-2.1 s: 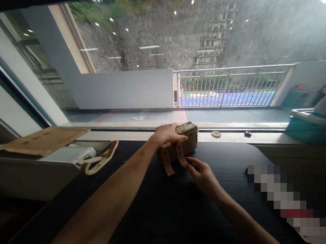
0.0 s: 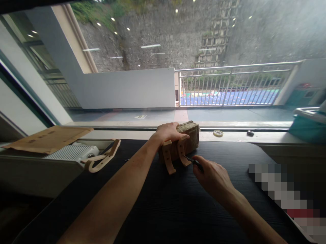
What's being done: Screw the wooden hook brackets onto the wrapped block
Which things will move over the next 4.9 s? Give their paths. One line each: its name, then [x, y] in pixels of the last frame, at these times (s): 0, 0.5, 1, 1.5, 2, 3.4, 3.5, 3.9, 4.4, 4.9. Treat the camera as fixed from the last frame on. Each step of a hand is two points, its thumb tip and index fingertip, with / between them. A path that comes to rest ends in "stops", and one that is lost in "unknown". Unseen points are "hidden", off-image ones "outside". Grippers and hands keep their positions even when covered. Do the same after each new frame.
black-handled screwdriver: [195, 163] [196, 160] [196, 159] [195, 161] [194, 161] [188, 161] [188, 161] [186, 160] [191, 162] [186, 160]
right hand: [195, 166]/[191, 160] [198, 166]/[192, 155] [198, 162]/[194, 156] [194, 162]/[190, 156] [194, 163]/[189, 156] [192, 161]/[187, 161] [192, 161]/[187, 162] [193, 167]/[187, 159] [189, 164]/[187, 154] [188, 160]/[183, 160]

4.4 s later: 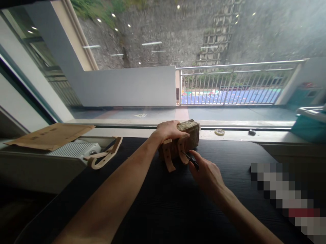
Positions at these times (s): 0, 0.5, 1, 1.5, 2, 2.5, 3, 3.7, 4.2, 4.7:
black-handled screwdriver: [193, 161] [188, 158] [195, 157] [185, 153] [190, 155] [195, 160] [189, 157] [191, 158] [190, 156] [197, 158]
left hand: [191, 136]/[181, 127] [191, 136]/[181, 129] [188, 134]/[179, 128] [182, 133]/[178, 129] [186, 133]/[180, 128] [148, 137]/[150, 126] [175, 149]/[167, 141] [176, 151]/[166, 143] stops
right hand: [191, 162]/[189, 153] [190, 158]/[185, 158] [197, 160]/[191, 153] [194, 159]/[186, 152] [193, 157]/[190, 154] [196, 164]/[193, 155] [197, 165]/[190, 155] [195, 160]/[190, 157] [194, 162]/[190, 158] [197, 159]/[196, 152]

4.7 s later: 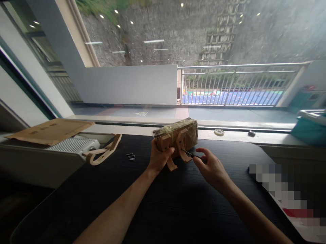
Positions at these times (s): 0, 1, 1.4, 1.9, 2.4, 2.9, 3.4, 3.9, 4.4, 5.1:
tape-wrapped block with two wooden hooks: [176, 137] [173, 137] [173, 136] [173, 137] [173, 139] [177, 140] [177, 139] [173, 140] [181, 142] [176, 142]
black-handled screwdriver: [195, 157] [189, 155] [190, 155] [186, 154] [192, 153] [186, 158] [185, 162] [187, 156] stops
left hand: [173, 148]/[163, 142] [171, 147]/[160, 140] [172, 147]/[161, 141] [170, 148]/[160, 141] [167, 148]/[160, 140] [163, 141]/[164, 140] [162, 141]/[164, 141] [163, 142]/[163, 141] [170, 145]/[170, 144] [168, 145]/[164, 141]
right hand: [195, 158]/[195, 151] [194, 162]/[189, 153] [192, 159]/[190, 153] [194, 163]/[187, 154] [196, 152]/[194, 159] [189, 160]/[186, 165] [187, 164]/[184, 174] [189, 161]/[186, 162] [188, 155]/[189, 169] [190, 156]/[188, 163]

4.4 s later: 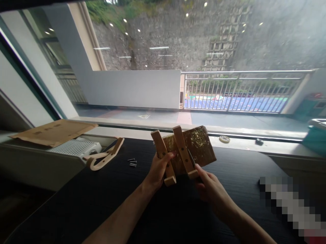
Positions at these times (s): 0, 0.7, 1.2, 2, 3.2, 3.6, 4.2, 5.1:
tape-wrapped block with two wooden hooks: [187, 150] [182, 149] [178, 148] [177, 145] hidden [177, 145] stops
black-handled screwdriver: [195, 165] [195, 165] [196, 170] [187, 166] [191, 167] [188, 167] [196, 170] [292, 217]
left hand: [176, 152]/[175, 151] [173, 152]/[168, 147] [170, 151]/[164, 147] [172, 155]/[164, 146] unknown
right hand: [194, 164]/[195, 179] [197, 166]/[194, 172] [199, 175]/[194, 166] [200, 179]/[188, 167] [195, 169]/[191, 167] [197, 176]/[189, 165] [195, 173]/[192, 164] [292, 227]/[275, 202]

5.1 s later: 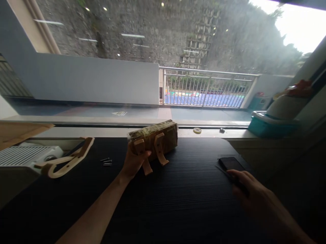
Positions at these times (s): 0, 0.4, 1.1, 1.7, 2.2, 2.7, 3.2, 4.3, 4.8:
black-handled screwdriver: [234, 180] [173, 152] [165, 156] [166, 158] [168, 160] [167, 157] [172, 162] [167, 158] [167, 159]
right hand: [234, 186]/[226, 173] [177, 156]/[171, 146] [171, 163]/[166, 156] [170, 163]/[167, 155] [172, 157]/[167, 159] [176, 164]/[169, 156] [172, 163]/[169, 159] [174, 165]/[168, 158] [171, 159]/[168, 163]

